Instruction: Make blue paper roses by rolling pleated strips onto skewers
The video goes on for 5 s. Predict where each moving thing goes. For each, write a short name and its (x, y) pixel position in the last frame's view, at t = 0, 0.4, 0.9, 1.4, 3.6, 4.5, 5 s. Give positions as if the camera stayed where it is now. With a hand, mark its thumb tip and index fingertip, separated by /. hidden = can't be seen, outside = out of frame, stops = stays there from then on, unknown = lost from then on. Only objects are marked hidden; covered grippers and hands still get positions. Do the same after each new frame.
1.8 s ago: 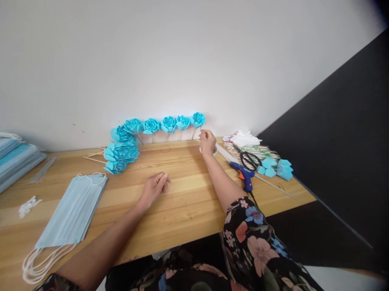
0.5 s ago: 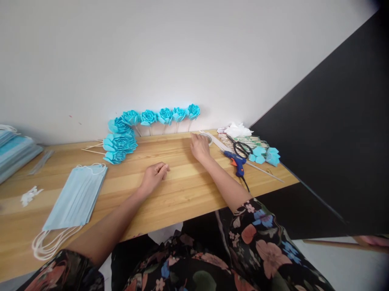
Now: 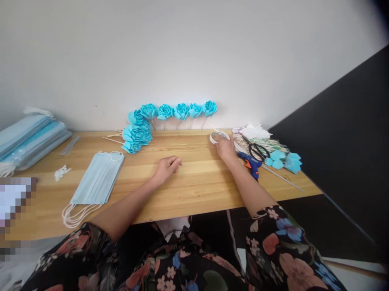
light blue face mask: (98, 178) (98, 178) (98, 178) (98, 177) (89, 175) stops
row of overlapping blue petals: (293, 162) (293, 162) (293, 162) (293, 162) (294, 161) (291, 166) (199, 188)
left hand: (181, 158)/(178, 167) (179, 179)/(176, 185) (99, 170)/(95, 167) (91, 168)/(90, 173) unknown
right hand: (217, 143)/(215, 137) (214, 141)/(214, 137) (206, 137)/(206, 134) (191, 144)/(188, 143) (293, 160)/(303, 151) (287, 162)/(281, 151) (209, 188)/(203, 166)

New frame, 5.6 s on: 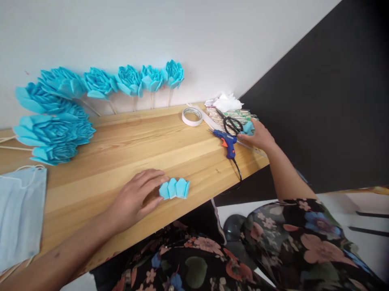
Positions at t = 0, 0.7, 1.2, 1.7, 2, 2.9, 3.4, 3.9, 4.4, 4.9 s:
row of overlapping blue petals: (174, 189) (174, 189) (174, 189) (174, 189) (176, 190) (155, 203) stops
folded blue petal with white lining: hidden hidden hidden (265, 120) (195, 157) (151, 181) (138, 170) (128, 161) (136, 166) (132, 172)
folded blue petal: hidden hidden hidden (265, 122) (200, 158) (161, 181) (157, 161) (151, 152) (158, 158) (157, 161)
folded blue petal: hidden hidden hidden (263, 128) (199, 167) (159, 184) stops
left hand: (161, 193)/(170, 180) (161, 195)/(169, 181) (162, 195)/(170, 181) (165, 197)/(173, 182) (169, 198)/(177, 190) (142, 173)/(140, 184) (134, 169)/(136, 182) (128, 164)/(130, 175) (132, 166)/(135, 168) (131, 165)/(132, 170)
right hand: (238, 136)/(250, 119) (254, 131)/(256, 127) (243, 133)/(249, 124) (262, 120)/(265, 120) (196, 162)/(193, 156) (147, 180)/(129, 167) (148, 167)/(139, 158) (150, 153)/(136, 140) (144, 165)/(134, 154) (140, 165)/(137, 169)

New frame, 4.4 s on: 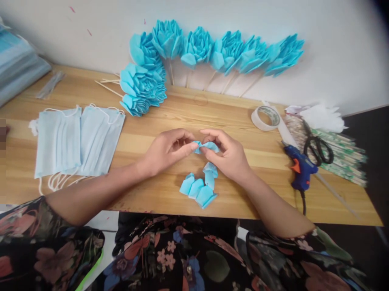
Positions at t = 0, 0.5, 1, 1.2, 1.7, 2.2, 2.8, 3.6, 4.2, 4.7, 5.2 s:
folded blue petal with white lining: (197, 146) (190, 150) (184, 142) (187, 147) (193, 153) (199, 142) (196, 139) (192, 134) (187, 132) (194, 135) (195, 133)
folded blue petal: (210, 147) (210, 150) (210, 159) (218, 173) stops
left hand: (199, 145)/(193, 148) (194, 143)/(191, 149) (187, 135)/(182, 141) (191, 138)/(185, 144) (200, 143)/(193, 150) (197, 146)/(186, 153) (196, 142)/(185, 149) (191, 132)/(182, 144) (188, 134)/(179, 141) (191, 133)/(184, 137) (188, 142)/(189, 133)
right hand: (202, 149)/(198, 133) (201, 148)/(197, 150) (206, 160)/(206, 159) (212, 173)/(206, 172) (196, 156)/(201, 160) (203, 147)/(203, 154) (200, 140)/(192, 126) (198, 140)/(194, 118) (204, 134)/(197, 118) (198, 140)/(192, 123) (199, 139)/(193, 121)

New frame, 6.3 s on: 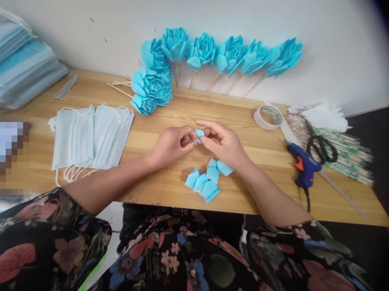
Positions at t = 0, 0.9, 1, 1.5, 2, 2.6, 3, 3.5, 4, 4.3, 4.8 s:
folded blue petal with white lining: (198, 135) (204, 142) (204, 141) (203, 127) (197, 136) (202, 135) (194, 130) (197, 136) (194, 143) (196, 142) (196, 141)
left hand: (195, 143)/(194, 143) (208, 154)/(198, 151) (207, 151)/(200, 149) (188, 122)/(192, 123) (197, 134)/(193, 140) (199, 132)/(189, 142) (193, 127)/(182, 138) (196, 134)/(192, 128) (199, 134)/(195, 136) (198, 133)/(194, 137) (195, 132)/(193, 137)
right hand: (201, 138)/(194, 124) (203, 138)/(191, 124) (204, 136)/(194, 120) (210, 129)/(210, 106) (206, 133)/(202, 114) (216, 121)/(196, 118) (206, 133)/(204, 124) (209, 133)/(206, 137) (204, 136)/(203, 141) (206, 134)/(205, 139) (209, 131)/(206, 136)

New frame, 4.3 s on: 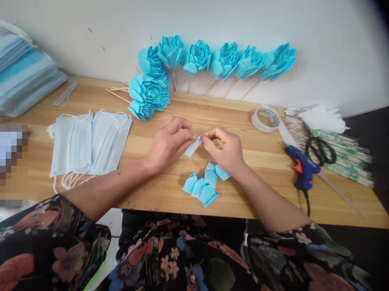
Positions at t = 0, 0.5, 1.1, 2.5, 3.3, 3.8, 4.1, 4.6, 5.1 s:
folded blue petal with white lining: (193, 146) (193, 145) (193, 146) (213, 125) (217, 121) (213, 125) (205, 125) (202, 125) (203, 135)
left hand: (195, 138)/(191, 142) (192, 136)/(190, 142) (194, 138)/(191, 142) (189, 128)/(184, 141) unknown
right hand: (203, 138)/(202, 143) (205, 135)/(202, 140) (203, 141)/(197, 125) (213, 125)/(211, 127) (220, 116)/(212, 123) (220, 124)/(214, 135) (213, 128)/(205, 122) (215, 121)/(206, 123) (210, 130)/(210, 112)

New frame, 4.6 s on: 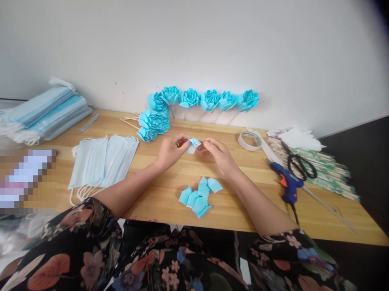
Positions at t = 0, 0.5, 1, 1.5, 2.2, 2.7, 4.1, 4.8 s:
folded blue petal with white lining: (194, 145) (195, 153) (198, 152) (195, 143) (199, 141) (198, 142) (198, 150) (198, 150)
left hand: (191, 142)/(191, 144) (199, 149)/(194, 151) (198, 151)/(191, 157) (196, 145)/(189, 152) (198, 147)/(194, 156) (200, 149)/(192, 153) (198, 150)/(193, 154) (198, 149)/(194, 157)
right hand: (203, 143)/(197, 144) (200, 150)/(200, 136) (205, 147)/(204, 134) (197, 154)/(193, 148) (202, 147)/(204, 148) (201, 148)/(205, 149) (201, 148)/(200, 138) (200, 151)/(202, 140)

